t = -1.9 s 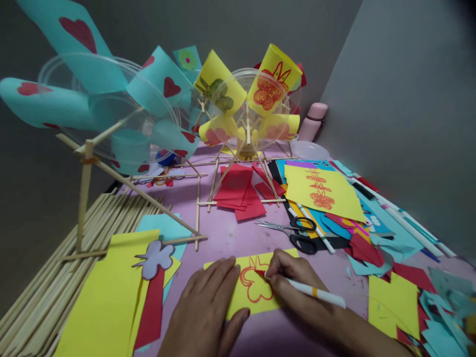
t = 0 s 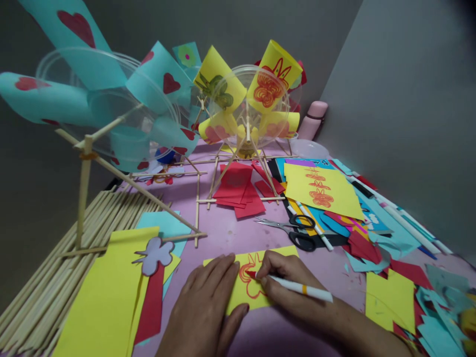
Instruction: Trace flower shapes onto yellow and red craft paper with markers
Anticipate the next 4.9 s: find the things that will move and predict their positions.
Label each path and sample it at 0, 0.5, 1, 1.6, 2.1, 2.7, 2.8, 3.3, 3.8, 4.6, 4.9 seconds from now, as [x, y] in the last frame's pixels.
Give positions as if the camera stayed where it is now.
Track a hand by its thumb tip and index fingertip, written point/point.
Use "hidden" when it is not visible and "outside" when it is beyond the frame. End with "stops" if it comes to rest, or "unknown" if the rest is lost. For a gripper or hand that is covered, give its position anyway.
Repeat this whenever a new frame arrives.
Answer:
white marker with red tip and orange band: [291, 285] [291, 283] [292, 279] [295, 275] [305, 271] [311, 289] [309, 289] [301, 301] stops
right hand: [265, 283]/[263, 287] [269, 284]/[265, 288] [271, 282]/[267, 285] [272, 281]/[269, 284] [275, 271]/[275, 274] [279, 271]/[281, 274] [278, 275]/[282, 278] [274, 283]/[272, 286] [274, 282]/[272, 285] [276, 279]/[271, 282] [277, 279]/[272, 282]

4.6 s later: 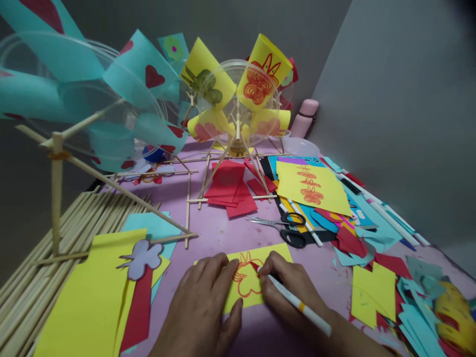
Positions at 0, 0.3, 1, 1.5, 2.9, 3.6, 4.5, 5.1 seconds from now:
white marker with red tip and orange band: [290, 297] [291, 296] [297, 294] [293, 295] [301, 294] [306, 295] [311, 299] [308, 299]
right hand: [267, 278]/[262, 281] [268, 278]/[264, 281] [267, 279]/[266, 281] [268, 276]/[262, 282] [274, 275]/[271, 281] [278, 279]/[276, 283] [281, 285]/[278, 288] [279, 287]/[276, 290]

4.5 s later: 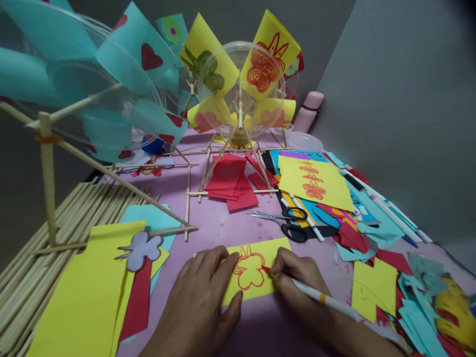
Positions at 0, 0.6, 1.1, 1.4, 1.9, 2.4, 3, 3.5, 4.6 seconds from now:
white marker with red tip and orange band: [311, 293] [308, 293] [304, 295] [302, 295] [300, 296] [293, 295] [290, 294] [292, 292] [301, 289]
right hand: [281, 279]/[278, 282] [279, 280]/[276, 283] [276, 282]/[271, 286] [273, 281]/[270, 284] [272, 284]/[270, 288] [266, 275]/[261, 278] [267, 275]/[258, 277] [268, 271]/[261, 278] [274, 270]/[270, 275]

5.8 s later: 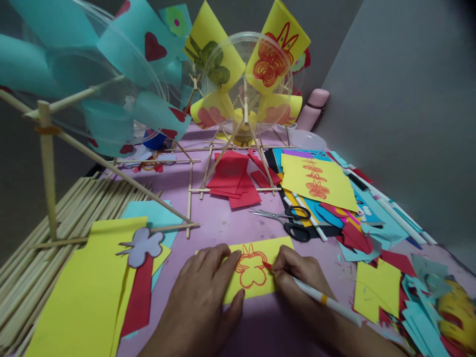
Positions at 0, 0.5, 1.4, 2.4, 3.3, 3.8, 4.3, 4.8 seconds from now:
white marker with red tip and orange band: [312, 293] [311, 294] [305, 297] [294, 290] [288, 292] [288, 292] [289, 284] [288, 271]
right hand: [281, 274]/[279, 280] [279, 278]/[277, 283] [273, 279]/[272, 285] [267, 272]/[262, 277] [260, 276]/[258, 279] [261, 280]/[255, 280] [261, 278]/[258, 280] [264, 273]/[259, 273]

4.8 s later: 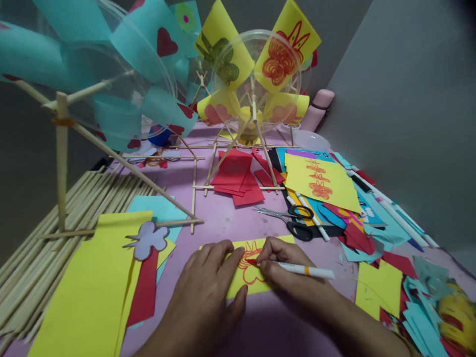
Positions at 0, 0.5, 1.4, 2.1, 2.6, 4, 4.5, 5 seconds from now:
white marker with red tip and orange band: [291, 268] [294, 267] [300, 274] [304, 286] [300, 285] [309, 285] stops
right hand: [266, 270]/[262, 269] [271, 271]/[266, 271] [273, 274]/[268, 274] [273, 268]/[270, 274] [275, 272]/[267, 274] [280, 268]/[278, 272] [282, 272]/[280, 276] [281, 272]/[278, 276]

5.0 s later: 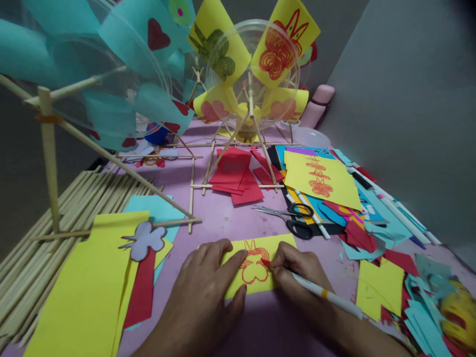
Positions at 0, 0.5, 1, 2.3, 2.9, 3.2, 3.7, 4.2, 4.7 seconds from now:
white marker with red tip and orange band: [311, 287] [307, 289] [310, 289] [299, 285] [298, 282] [298, 283] [299, 285] [298, 286] [294, 284]
right hand: [281, 272]/[277, 276] [277, 275]/[273, 280] [276, 275]/[274, 279] [270, 269]/[268, 275] [269, 270]/[266, 274] [270, 272]/[267, 274] [270, 272]/[267, 276] [269, 272]/[265, 278] [267, 276]/[262, 277]

